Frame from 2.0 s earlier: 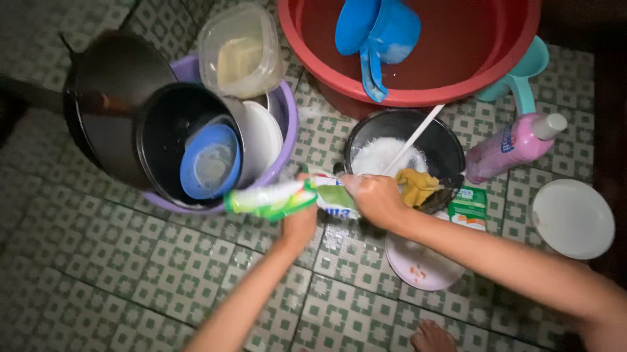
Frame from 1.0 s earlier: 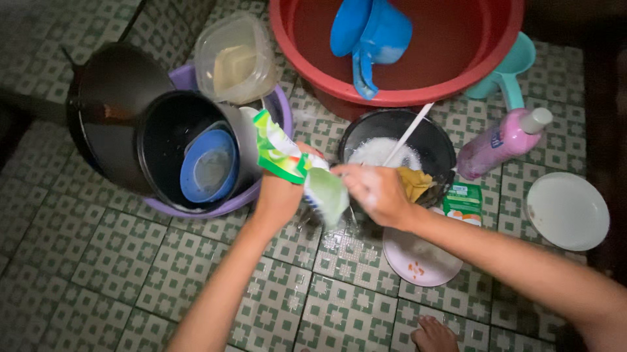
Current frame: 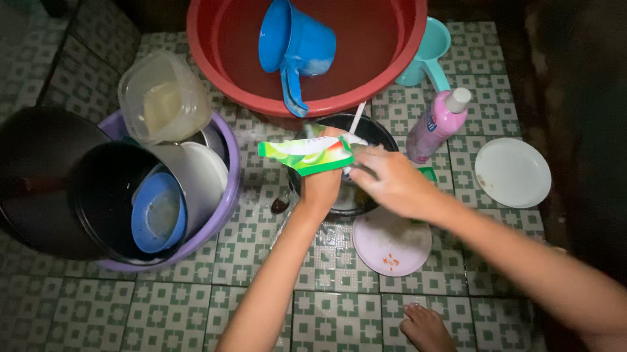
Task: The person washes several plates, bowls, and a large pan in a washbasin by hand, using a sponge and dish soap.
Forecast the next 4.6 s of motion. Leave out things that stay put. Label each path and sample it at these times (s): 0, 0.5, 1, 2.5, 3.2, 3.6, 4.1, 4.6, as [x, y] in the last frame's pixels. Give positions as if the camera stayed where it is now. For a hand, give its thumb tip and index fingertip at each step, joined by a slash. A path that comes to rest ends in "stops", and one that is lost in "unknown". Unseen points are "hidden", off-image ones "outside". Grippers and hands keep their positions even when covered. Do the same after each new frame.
large green and white soap pouch: [323, 154] [346, 165] [353, 137] [355, 159] [294, 233] [262, 290] [296, 263] [307, 260]
left hand: [342, 147]/[345, 142] [341, 151]/[342, 141] [344, 142]/[352, 133] [344, 162]/[347, 154] [264, 265]/[260, 251] [252, 269]/[250, 270] [291, 246]/[283, 244] [304, 239]/[297, 235]
right hand: [356, 175]/[352, 161] [368, 136]/[352, 135] [393, 107]/[387, 107] [446, 126]/[449, 113] [374, 240]/[401, 204] [377, 243]/[371, 235] [384, 217]/[378, 220] [344, 245]/[349, 254]

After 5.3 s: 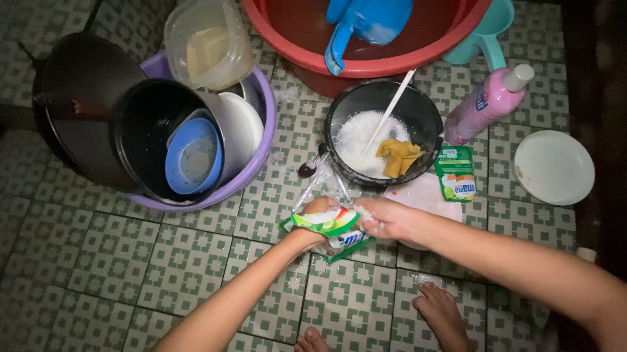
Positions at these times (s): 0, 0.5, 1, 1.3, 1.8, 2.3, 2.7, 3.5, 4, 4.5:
large green and white soap pouch: [335, 233] [340, 228] [334, 223] [335, 221] [339, 221] [335, 220] [330, 219] [333, 218] stops
pink plate: [422, 207] [422, 207] [422, 207] [422, 207] [422, 207] [422, 207] [428, 210] [448, 210] [439, 213] [437, 211]
left hand: [349, 221]/[339, 212] [344, 216]/[336, 204] [341, 208]/[332, 194] [336, 210]/[328, 201] [326, 209]/[338, 204] [321, 214]/[338, 195] [317, 210]/[332, 194] stops
right hand: [354, 206]/[352, 211] [344, 227]/[335, 224] [347, 223]/[346, 222] [352, 238]/[325, 226] [410, 200]/[401, 192] [425, 232]/[458, 214] [458, 231]/[461, 231] [479, 230]/[486, 224] [464, 235]/[475, 229] [437, 227]/[425, 203]

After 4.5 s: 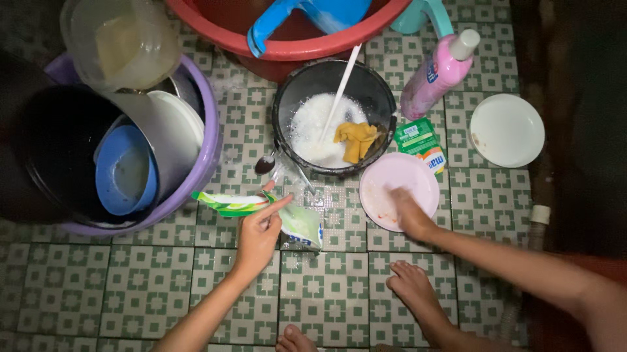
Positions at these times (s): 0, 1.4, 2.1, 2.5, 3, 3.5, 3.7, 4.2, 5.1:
large green and white soap pouch: [294, 221] [294, 225] [288, 229] [280, 224] [270, 198] [273, 190] [282, 193] [290, 203] [239, 232]
pink plate: [399, 192] [399, 192] [394, 214] [389, 221] [342, 163] [308, 158] [289, 163] [270, 194] [343, 244]
left hand: [279, 217]/[290, 195] [281, 223]/[293, 198] [282, 242]/[285, 206] [275, 233]/[273, 198] [291, 208]/[277, 177] [291, 193]/[275, 165] [289, 191]/[269, 164] [288, 188]/[278, 178] [230, 233]/[227, 214]
right hand: [400, 209]/[387, 188] [400, 195]/[385, 179] [427, 223]/[420, 204] [427, 219]/[426, 198] [390, 175]/[388, 142] [364, 164]/[370, 138] [347, 173]/[351, 147] [335, 201]/[337, 185] [380, 237]/[377, 225]

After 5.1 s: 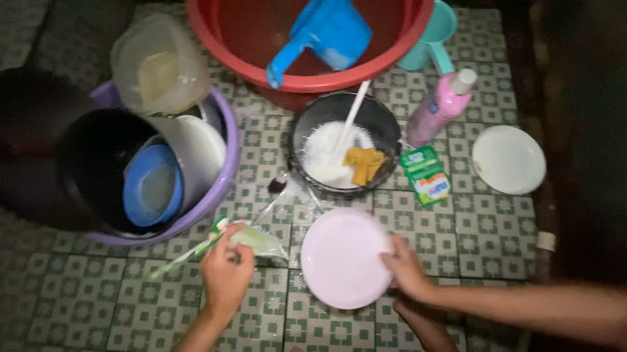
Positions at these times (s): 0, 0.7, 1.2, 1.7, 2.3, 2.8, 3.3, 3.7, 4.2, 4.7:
large green and white soap pouch: [250, 242] [355, 239] [357, 224] [357, 222] [360, 213] [357, 208] [373, 178] [516, 127] [519, 95] [519, 95]
small green soap sachet: [425, 175] [425, 175] [421, 173] [421, 172] [399, 194] [374, 217] hidden hidden hidden hidden
pink plate: [347, 258] [281, 224] stops
white plate: [508, 159] [508, 159] [508, 159] [508, 159] [508, 159] [508, 159] [508, 159] [508, 159] [501, 156] [441, 182]
left hand: [241, 244]/[240, 225] [347, 238]/[351, 213] [351, 224]/[356, 193] [349, 220]/[350, 199] [357, 213]/[352, 180] [366, 225]/[359, 195] [408, 208]/[408, 182] [442, 192]/[445, 171] [424, 197]/[426, 182] [401, 199]/[397, 201]
right hand: [384, 256]/[381, 244] [417, 186]/[451, 164] [418, 188]/[436, 182] [422, 183]/[435, 178] [423, 209]/[390, 190] [381, 207]/[385, 205] [415, 231]/[406, 220] [564, 127]/[549, 114] [485, 148]/[499, 147] [430, 213]/[432, 206]

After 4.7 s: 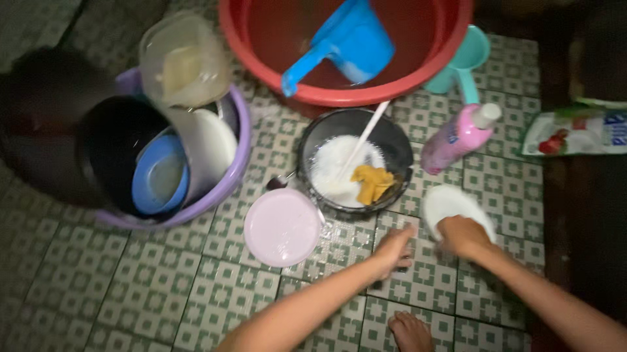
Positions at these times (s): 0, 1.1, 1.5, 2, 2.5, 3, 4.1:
white plate: [458, 217] [252, 217] [255, 199] [261, 200] [259, 197] [257, 196] [240, 190]
yellow cloth: [373, 182] [345, 188] stops
soapy yellow sponge: hidden hidden hidden hidden [359, 145] [223, 198] [244, 202]
left hand: [414, 229]/[410, 229] [221, 250]/[216, 228] [226, 228]/[221, 209] [230, 226]/[226, 206] [221, 222]/[225, 203] [216, 222]/[218, 200] [211, 229]/[207, 210]
right hand: [442, 248]/[446, 241] [336, 188]/[337, 187] [364, 167]/[365, 162] [350, 161]/[355, 156] [350, 139]/[360, 133] [235, 209]/[218, 193] [256, 218]/[244, 211]

